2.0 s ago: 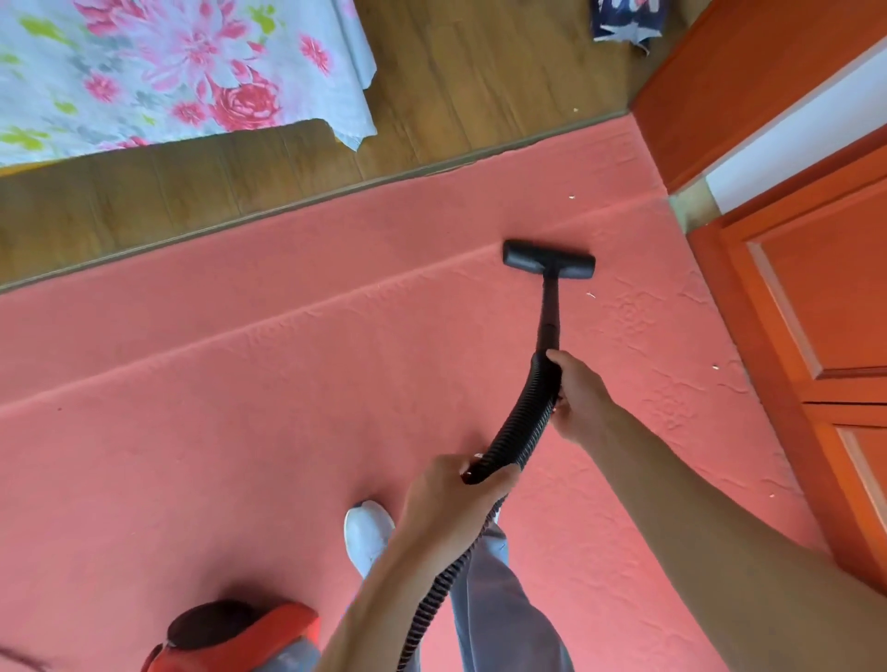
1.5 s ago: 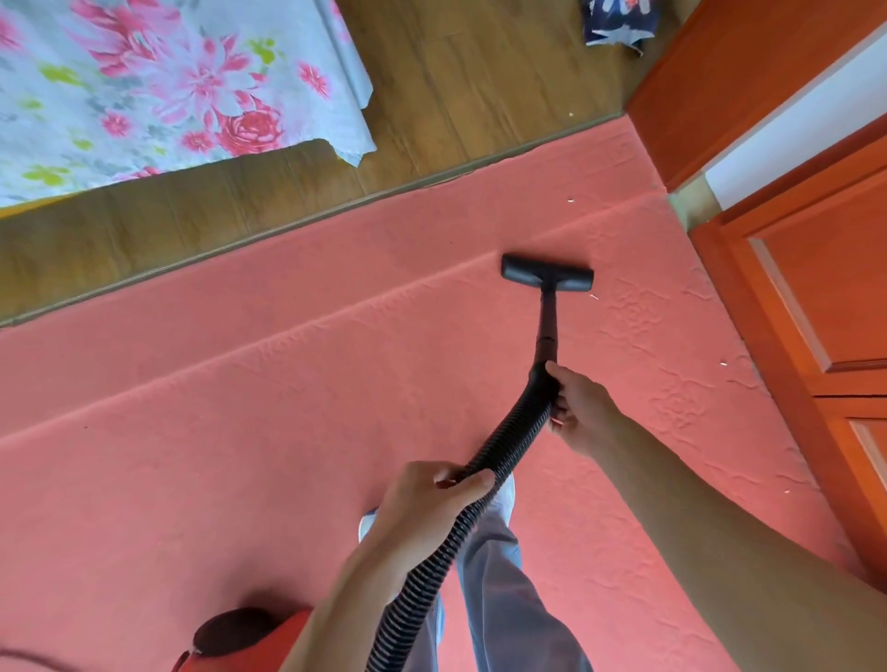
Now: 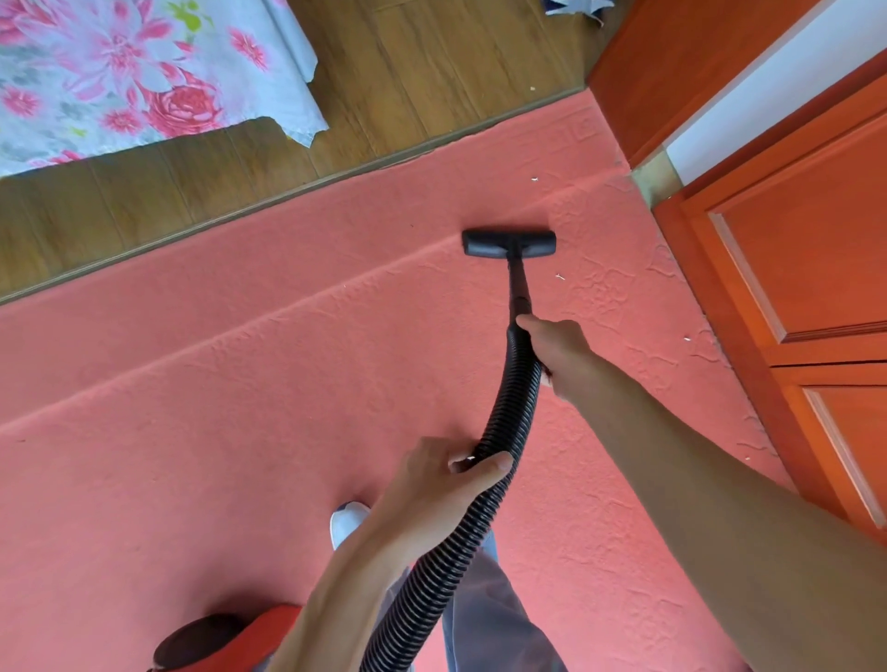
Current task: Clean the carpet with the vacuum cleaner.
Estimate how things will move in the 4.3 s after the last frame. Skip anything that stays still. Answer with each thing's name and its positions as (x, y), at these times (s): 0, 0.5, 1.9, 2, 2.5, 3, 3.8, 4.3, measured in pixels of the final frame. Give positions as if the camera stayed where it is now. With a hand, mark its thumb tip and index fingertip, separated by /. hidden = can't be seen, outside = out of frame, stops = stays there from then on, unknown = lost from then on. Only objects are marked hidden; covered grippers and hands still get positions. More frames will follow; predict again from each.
black vacuum hose with wand and floor nozzle: (523, 352) (555, 361) (633, 441) (630, 421) (687, 345) hidden hidden hidden
red and grey canister vacuum body: (236, 647) (236, 647) (236, 647) (236, 647) (236, 647) (236, 647) outside (368, 666)
left hand: (510, 456)/(503, 489) (555, 476)/(542, 507) (622, 554)/(611, 564) (622, 519)/(610, 535) (676, 463)/(632, 503) unknown
right hand: (512, 321)/(514, 337) (545, 338)/(536, 356) (614, 404)/(604, 409) (611, 385)/(606, 394) (666, 307)/(643, 325) outside/(871, 382) unknown

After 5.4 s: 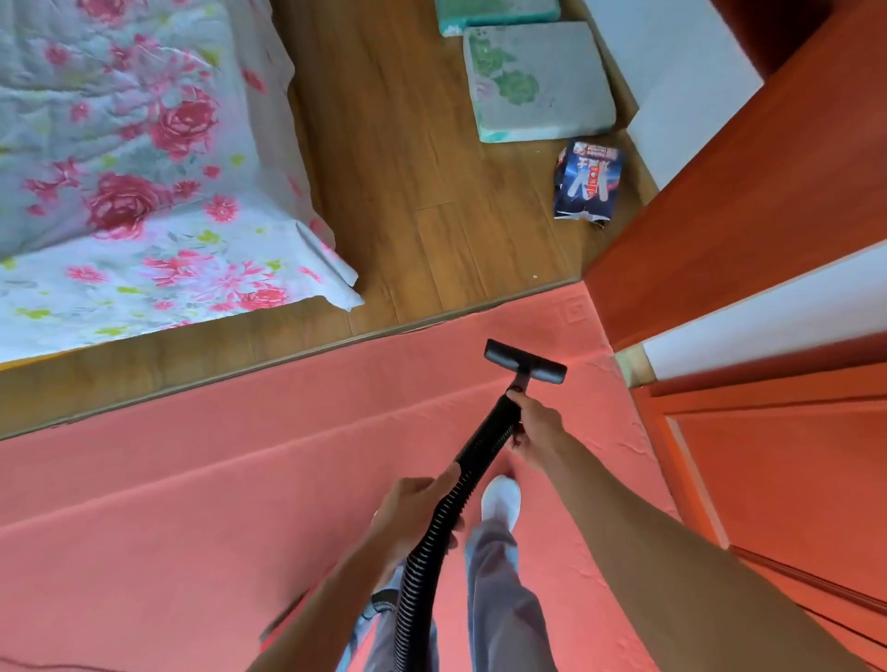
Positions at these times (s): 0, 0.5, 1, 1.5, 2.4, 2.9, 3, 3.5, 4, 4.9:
black vacuum hose with wand and floor nozzle: (500, 418) (464, 430) (486, 419) (473, 382) (485, 431) (558, 564) (575, 588) (609, 628) (629, 627) (621, 662)
left hand: (458, 464)/(459, 506) (451, 466)/(453, 504) (450, 461)/(460, 488) (451, 415)/(463, 440) (449, 473)/(463, 493) (501, 576)/(500, 592) (523, 600)/(514, 613) (580, 655)/outside (600, 651)/(579, 663) outside
right hand: (501, 396)/(508, 408) (466, 409)/(475, 423) (490, 408)/(490, 416) (479, 365)/(481, 374) (491, 406)/(489, 411) (568, 546)/(563, 549) (584, 569)/(581, 574) (614, 607)/(596, 598) (628, 602)/(615, 597) (629, 631)/(615, 623)

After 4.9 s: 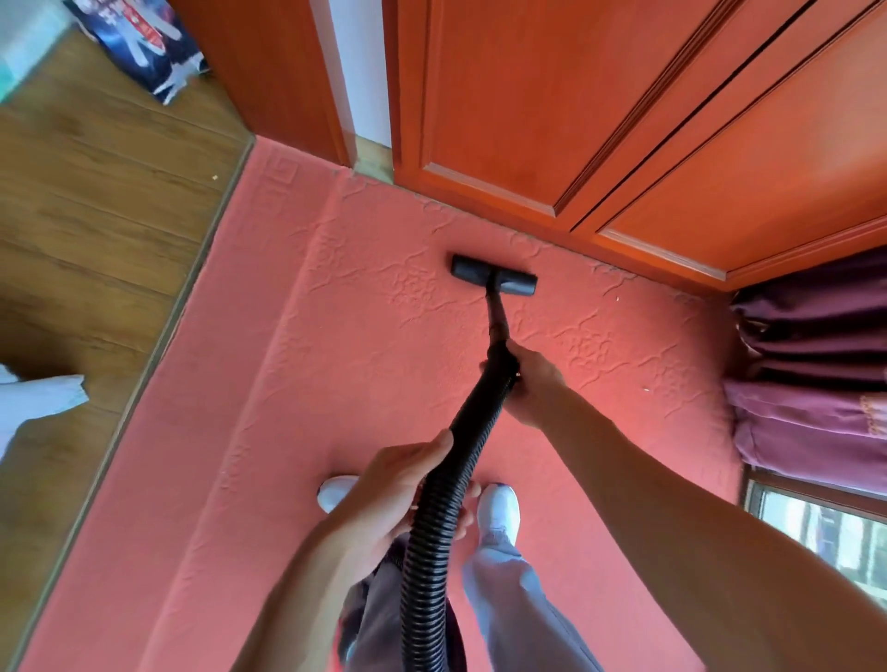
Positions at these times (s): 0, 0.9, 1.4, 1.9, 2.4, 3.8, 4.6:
black vacuum hose with wand and floor nozzle: (498, 376) outside outside outside hidden (767, 556) (778, 518)
left hand: (460, 433)/(470, 474) outside outside outside unknown
right hand: (502, 345)/(493, 353) (823, 544)/(813, 565) outside outside outside (730, 517)/(725, 523) (744, 470)/(728, 473)

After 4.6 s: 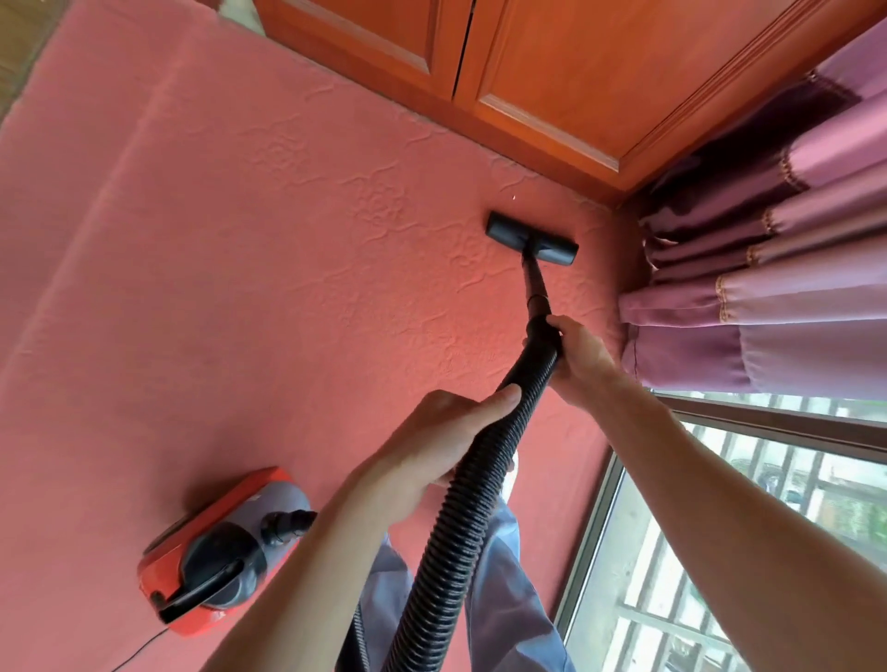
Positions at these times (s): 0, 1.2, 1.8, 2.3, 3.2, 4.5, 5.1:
black vacuum hose with wand and floor nozzle: (541, 352) (524, 274) (469, 233) (570, 347) (611, 434) outside hidden
left hand: (530, 393)/(520, 445) (528, 341)/(529, 370) (489, 282)/(493, 317) (499, 387)/(505, 428) (585, 457)/(577, 491) outside unknown
right hand: (542, 321)/(531, 330) (524, 250)/(512, 262) (475, 207)/(471, 219) (575, 330)/(556, 334) (609, 401)/(595, 401) outside unknown

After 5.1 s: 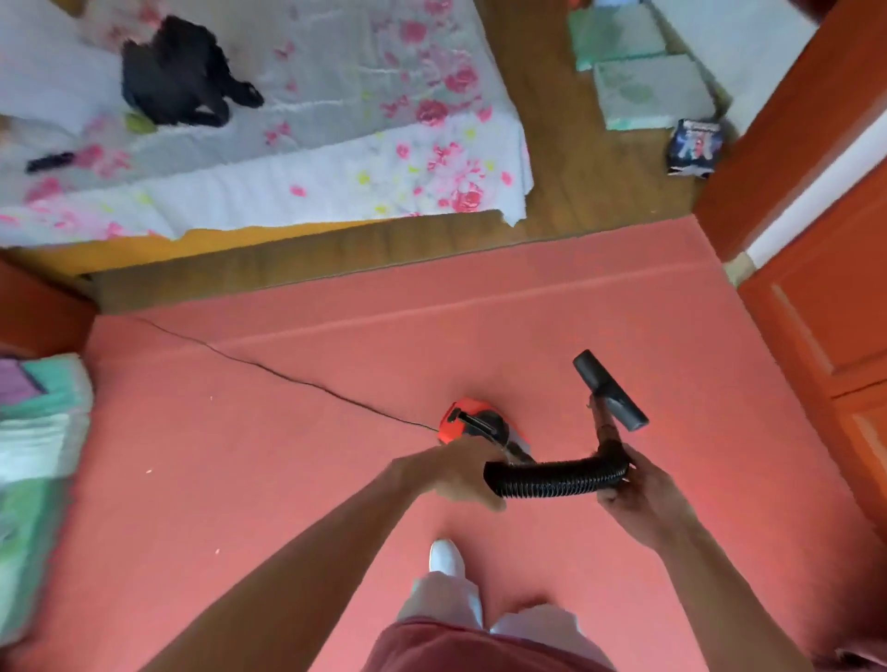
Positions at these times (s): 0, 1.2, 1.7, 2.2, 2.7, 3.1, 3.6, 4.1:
black vacuum hose with wand and floor nozzle: (600, 471) (604, 336) (496, 468) (309, 627) (98, 654) (94, 593) (163, 538) (200, 496)
left hand: (496, 503)/(493, 486) (507, 342)/(504, 330) (407, 413)/(421, 403) (287, 504)/(313, 500) (144, 541)/(173, 531) (150, 523)/(172, 503) (180, 486)/(196, 468) (203, 451)/(219, 433)
right hand: (614, 448)/(600, 452) (636, 344)/(622, 354) (526, 481)/(519, 477) (328, 650)/(315, 644) outside/(124, 660) (103, 611)/(112, 596) (179, 553)/(184, 545) (210, 510)/(223, 503)

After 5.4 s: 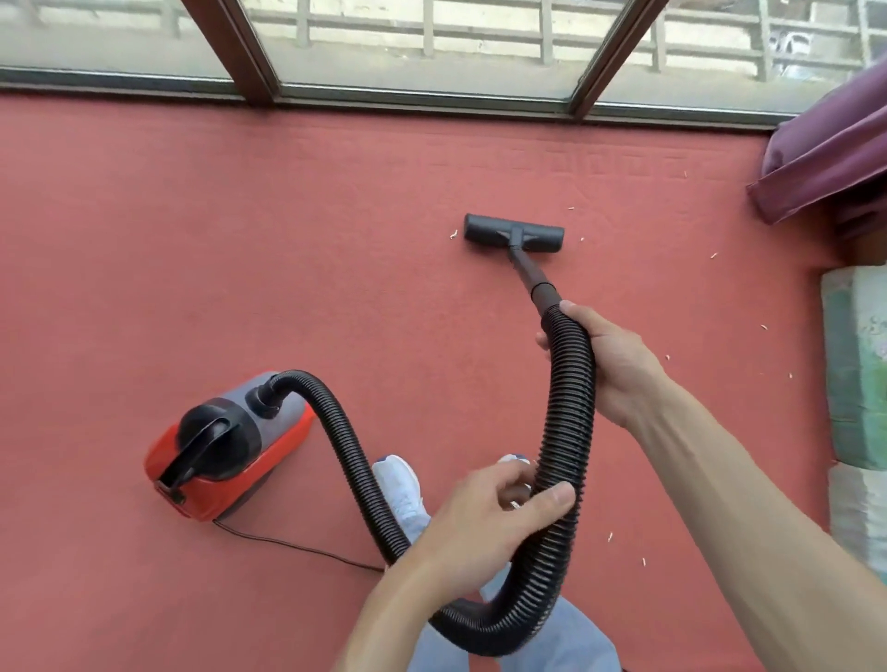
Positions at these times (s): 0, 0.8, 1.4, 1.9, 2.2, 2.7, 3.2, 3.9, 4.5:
black vacuum hose with wand and floor nozzle: (570, 346) (521, 379) (604, 378) hidden hidden outside (759, 255) (684, 297) (705, 324)
red and grey canister vacuum body: (224, 443) (224, 443) (224, 443) (224, 443) (224, 443) (623, 399) (428, 349) stops
left hand: (580, 487)/(570, 506) (494, 508)/(488, 524) (589, 606)/(480, 588) unknown
right hand: (555, 309)/(549, 321) (506, 327)/(497, 341) (576, 309)/(560, 324) outside outside outside (690, 252)/(685, 277) (648, 283)/(636, 298) (668, 316)/(643, 331)

